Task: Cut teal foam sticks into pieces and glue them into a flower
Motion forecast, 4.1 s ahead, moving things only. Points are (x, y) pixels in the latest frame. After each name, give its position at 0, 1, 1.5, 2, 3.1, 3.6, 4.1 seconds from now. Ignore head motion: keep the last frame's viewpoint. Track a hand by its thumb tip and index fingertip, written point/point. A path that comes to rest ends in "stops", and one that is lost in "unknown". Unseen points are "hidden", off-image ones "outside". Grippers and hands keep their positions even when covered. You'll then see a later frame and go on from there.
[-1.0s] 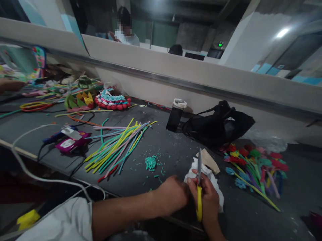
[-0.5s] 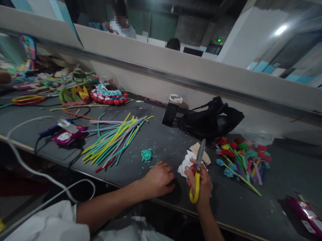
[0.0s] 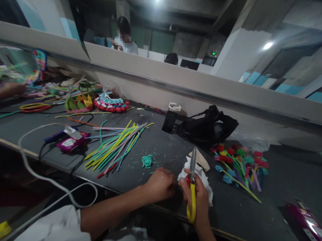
scissors with yellow and red handles: (192, 184) (182, 167) (182, 169) hidden (180, 171) (182, 171) hidden
left hand: (172, 187)/(173, 185) (162, 188)/(158, 189) (158, 177)/(158, 179) (159, 177)/(156, 178) (168, 175)/(163, 174) (162, 170)/(160, 170) (167, 173)/(165, 173)
right hand: (180, 177)/(183, 170) (171, 164)/(176, 159) (172, 167)/(176, 162) unknown

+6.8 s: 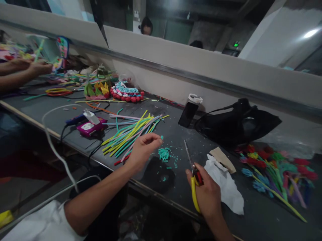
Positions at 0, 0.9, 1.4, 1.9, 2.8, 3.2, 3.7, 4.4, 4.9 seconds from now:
scissors with yellow and red handles: (194, 173) (191, 178) (197, 175) (212, 174) (191, 179) (191, 181) (191, 183) (214, 182) (211, 183)
small teal foam piece: (162, 138) (178, 152) (181, 152) (192, 172) (179, 151) (179, 152) (180, 152) (193, 178) (192, 172)
left hand: (164, 142)/(163, 144) (180, 153)/(180, 155) (183, 156)/(182, 158) (192, 174)/(192, 177) (181, 157)/(179, 158) (182, 157)/(179, 158) (182, 157)/(180, 157) (192, 182)/(192, 184) (190, 176)/(189, 177)
right hand: (189, 171)/(193, 164) (191, 176)/(191, 167) (192, 173)/(193, 166) (197, 169)/(202, 160) (190, 179)/(190, 169) (191, 180)/(190, 170) (189, 180)/(188, 171) (197, 178)/(203, 167) (197, 177)/(200, 169)

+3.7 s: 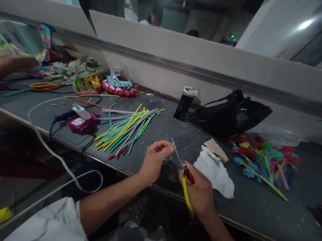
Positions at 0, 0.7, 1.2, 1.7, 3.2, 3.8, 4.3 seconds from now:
scissors with yellow and red handles: (185, 173) (206, 171) (202, 172) (185, 174) (203, 172) (201, 172) (187, 176)
small teal foam piece: (173, 144) (185, 169) (185, 163) (173, 144) (184, 171) (185, 170) (172, 146)
left hand: (175, 149)/(173, 149) (185, 173)/(184, 174) (182, 167)/(182, 168) (174, 149)/(172, 151) (184, 176)/(182, 176) (181, 176)/(182, 177) (172, 149)/(171, 150)
right hand: (182, 171)/(181, 163) (189, 168)/(195, 158) (190, 168)/(193, 160) (180, 172)/(182, 163) (189, 169)/(193, 159) (189, 169)/(193, 161) (182, 173)/(184, 163)

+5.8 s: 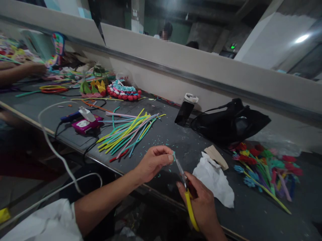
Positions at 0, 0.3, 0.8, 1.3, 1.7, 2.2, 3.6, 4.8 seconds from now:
scissors with yellow and red handles: (186, 187) (185, 186) (183, 181) (183, 178) (185, 178) (190, 190) (197, 184) (199, 181)
small teal foam piece: (174, 155) (173, 154) (172, 151) (172, 148) (174, 150) (179, 155) (165, 151) hidden
left hand: (174, 159)/(172, 158) (174, 158)/(173, 157) (172, 154)/(171, 153) (173, 151)/(172, 150) (174, 152)/(174, 154) (180, 157)/(180, 158) (166, 153)/(165, 155) (76, 116)/(72, 112)
right hand: (180, 184)/(182, 175) (180, 183)/(181, 175) (178, 180)/(179, 173) (177, 177)/(176, 172) (178, 176)/(176, 174) (184, 188)/(184, 181) (191, 183)/(195, 175) (200, 190)/(199, 178)

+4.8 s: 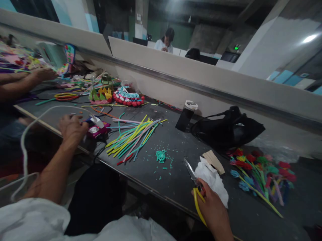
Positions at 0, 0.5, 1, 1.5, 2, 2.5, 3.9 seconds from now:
scissors with yellow and red handles: (197, 184) (196, 185) (197, 185) (200, 191) (205, 188) (205, 188) (248, 213)
blue hot glue gun: (88, 122) (77, 121) (98, 151) (191, 172) (199, 173) (195, 151) (202, 160)
left hand: (89, 123)/(85, 119) (77, 128)/(69, 130) (87, 154)/(88, 149) (174, 179)/(177, 169) (186, 179)/(188, 174) (192, 156)/(190, 157) (209, 179)/(204, 170)
right hand: (198, 191)/(198, 181) (196, 190)/(197, 180) (197, 190)/(198, 179) (202, 185)/(203, 172) (207, 191)/(202, 182) (211, 184)/(208, 177) (230, 213)/(235, 195)

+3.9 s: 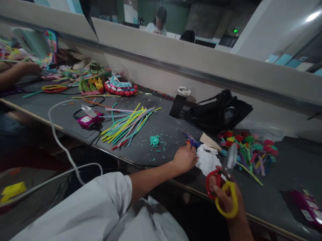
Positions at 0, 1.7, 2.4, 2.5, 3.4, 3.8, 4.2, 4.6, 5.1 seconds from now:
scissors with yellow and red handles: (225, 179) (191, 157) (180, 161) (180, 161) (171, 167) (170, 167) (170, 167) (178, 166) (176, 165)
small teal foam piece: hidden (168, 159) (168, 167) (168, 167) (162, 149) (163, 153) (164, 152) (165, 159) (169, 169)
left hand: (198, 158)/(194, 151) (164, 162)/(165, 162) (168, 169)/(168, 170) (168, 170)/(167, 171) (163, 151)/(162, 153) (164, 154)/(163, 157) (164, 156)/(164, 157) (164, 163)/(164, 164) (167, 172)/(170, 172)
right hand: (212, 182)/(219, 169) (182, 158)/(192, 149) (173, 165)/(178, 157) (174, 164)/(179, 156) (170, 170)/(174, 162) (169, 170)/(173, 162) (169, 171)/(174, 163) (174, 167)/(180, 160) (173, 165)/(178, 160)

